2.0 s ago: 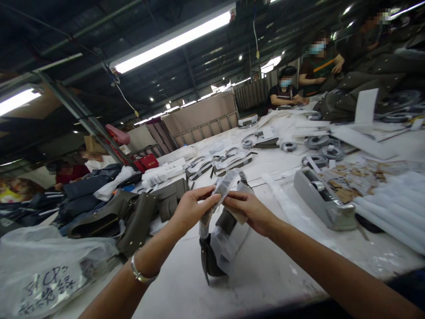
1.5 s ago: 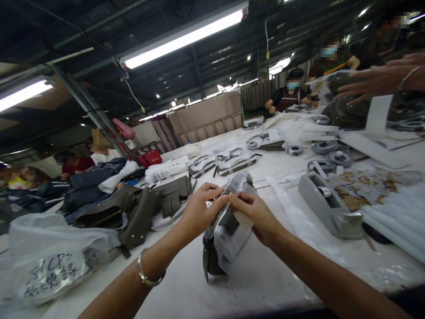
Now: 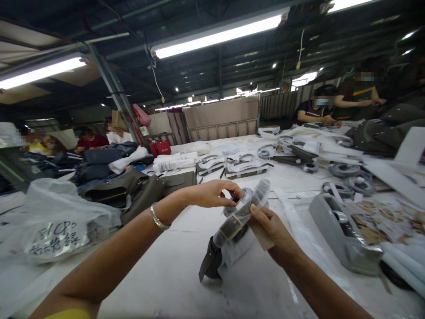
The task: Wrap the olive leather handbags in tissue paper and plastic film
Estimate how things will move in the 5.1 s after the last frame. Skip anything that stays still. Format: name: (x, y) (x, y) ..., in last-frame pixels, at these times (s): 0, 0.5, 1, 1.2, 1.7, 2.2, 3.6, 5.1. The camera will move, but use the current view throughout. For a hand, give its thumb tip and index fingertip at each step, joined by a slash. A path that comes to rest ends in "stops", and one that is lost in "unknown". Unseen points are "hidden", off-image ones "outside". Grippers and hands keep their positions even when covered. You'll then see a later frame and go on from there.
olive leather handbag with wrapped coiled strap: (230, 239) (235, 237) (235, 233) (237, 234) (239, 237) (242, 238) (243, 236) (250, 231)
brown and white paper band: (260, 234) (262, 234) (261, 233) (261, 233) (255, 226) (243, 213) (238, 207) (241, 210)
left hand: (235, 205)/(245, 201) (233, 202)/(238, 205) (235, 200)/(230, 197) (246, 194)/(230, 199) (246, 209)/(239, 198) (245, 207)/(242, 196) (239, 206)/(240, 210) (234, 211)/(240, 198)
right hand: (250, 206)/(244, 213) (249, 208)/(242, 216) (250, 207)/(241, 215) (249, 206)/(239, 211) (248, 203)/(242, 211) (259, 204)/(248, 205) (246, 209)/(242, 205) (247, 206)/(244, 212)

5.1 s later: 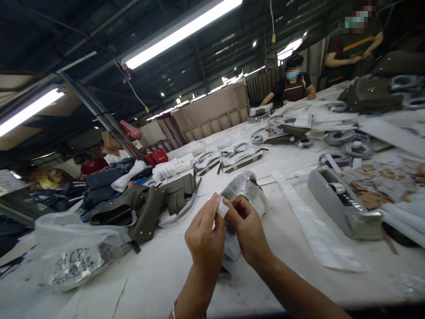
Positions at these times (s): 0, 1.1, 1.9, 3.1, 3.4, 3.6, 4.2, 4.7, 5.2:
olive leather handbag with wrapped coiled strap: (234, 227) (238, 215) (234, 228) (230, 224) (228, 222) (226, 223) (223, 229) (226, 230) (229, 231)
brown and white paper band: (223, 207) (226, 203) (217, 202) (212, 198) (213, 198) (218, 198) (217, 201) (221, 202) (224, 205)
piece of clear tape: hidden hidden hidden (370, 239) (308, 228) (252, 222) (222, 205) (226, 204) hidden
left hand: (218, 210)/(221, 196) (227, 215)/(224, 196) (223, 207)/(211, 193) (216, 201)/(205, 189) (218, 202)/(208, 189) (219, 203)/(211, 190) (220, 207)/(214, 194) (221, 209)/(215, 196) (224, 212)/(220, 199)
right hand: (227, 202)/(229, 208) (229, 205)/(228, 201) (266, 202)/(260, 196) (366, 230)/(370, 236) (315, 224)/(312, 225) (258, 219)/(255, 221) (224, 205)/(222, 208) (229, 204)/(224, 201) (234, 206)/(227, 209)

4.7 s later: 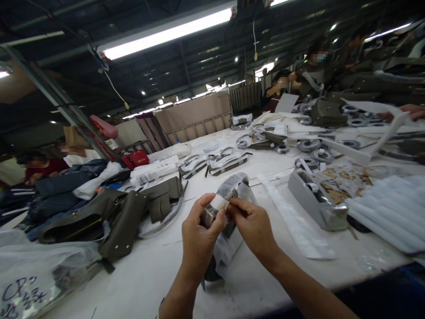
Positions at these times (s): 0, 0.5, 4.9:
right hand: (228, 204)/(221, 202) (233, 206)/(225, 210) (317, 151)/(310, 154)

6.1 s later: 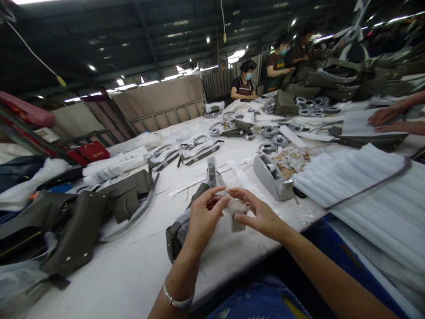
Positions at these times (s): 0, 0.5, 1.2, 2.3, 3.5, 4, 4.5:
brown hang tag with string and clear sleeve: (236, 211) (237, 208) (253, 221) (250, 213) (239, 208) (238, 218) (233, 210)
left hand: (229, 197)/(225, 188) (227, 199)/(228, 195) (252, 211)/(250, 199) (240, 199)/(234, 184) (225, 191)/(227, 189) (229, 192)/(232, 185) (224, 196)/(230, 186)
right hand: (235, 214)/(230, 192) (250, 206)/(249, 197) (260, 206)/(256, 198) (263, 204)/(258, 201) (262, 205)/(259, 201) (251, 217)/(241, 200) (242, 214)/(239, 199)

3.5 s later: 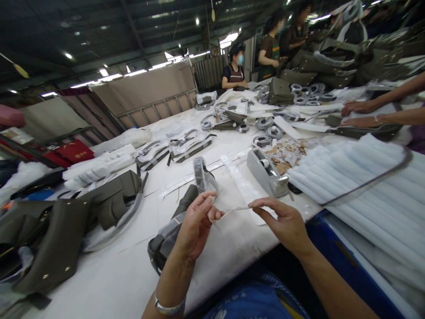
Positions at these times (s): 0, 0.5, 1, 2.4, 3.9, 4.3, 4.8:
brown hang tag with string and clear sleeve: (229, 215) (227, 230) (222, 218) (236, 224) (228, 243) (209, 236) (181, 262)
left hand: (212, 198)/(215, 194) (215, 200)/(221, 189) (209, 205)/(218, 192) (240, 225)/(239, 208) (195, 209)/(196, 198) (206, 226)/(211, 212) (145, 231)/(150, 223)
right hand: (255, 209)/(251, 205) (241, 227)/(231, 207) (232, 222)/(229, 203) (244, 219)/(239, 216) (230, 238)/(228, 237) (206, 251)/(202, 225) (186, 246)/(189, 248)

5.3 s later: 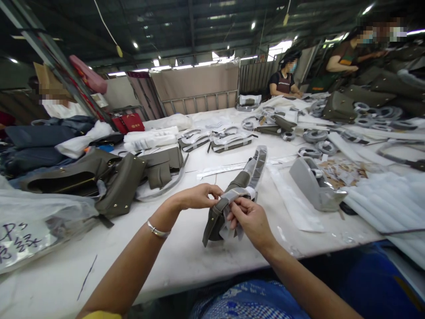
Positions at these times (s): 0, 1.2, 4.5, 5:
olive leather handbag with wrapped coiled strap: (232, 199) (232, 130) stops
brown hang tag with string and clear sleeve: (229, 227) (223, 214) hidden hidden
left hand: (224, 206)/(228, 206) (226, 205)/(229, 195) (210, 153)/(209, 149) (173, 171)/(167, 167)
right hand: (228, 201)/(225, 205) (227, 204)/(223, 176) unknown

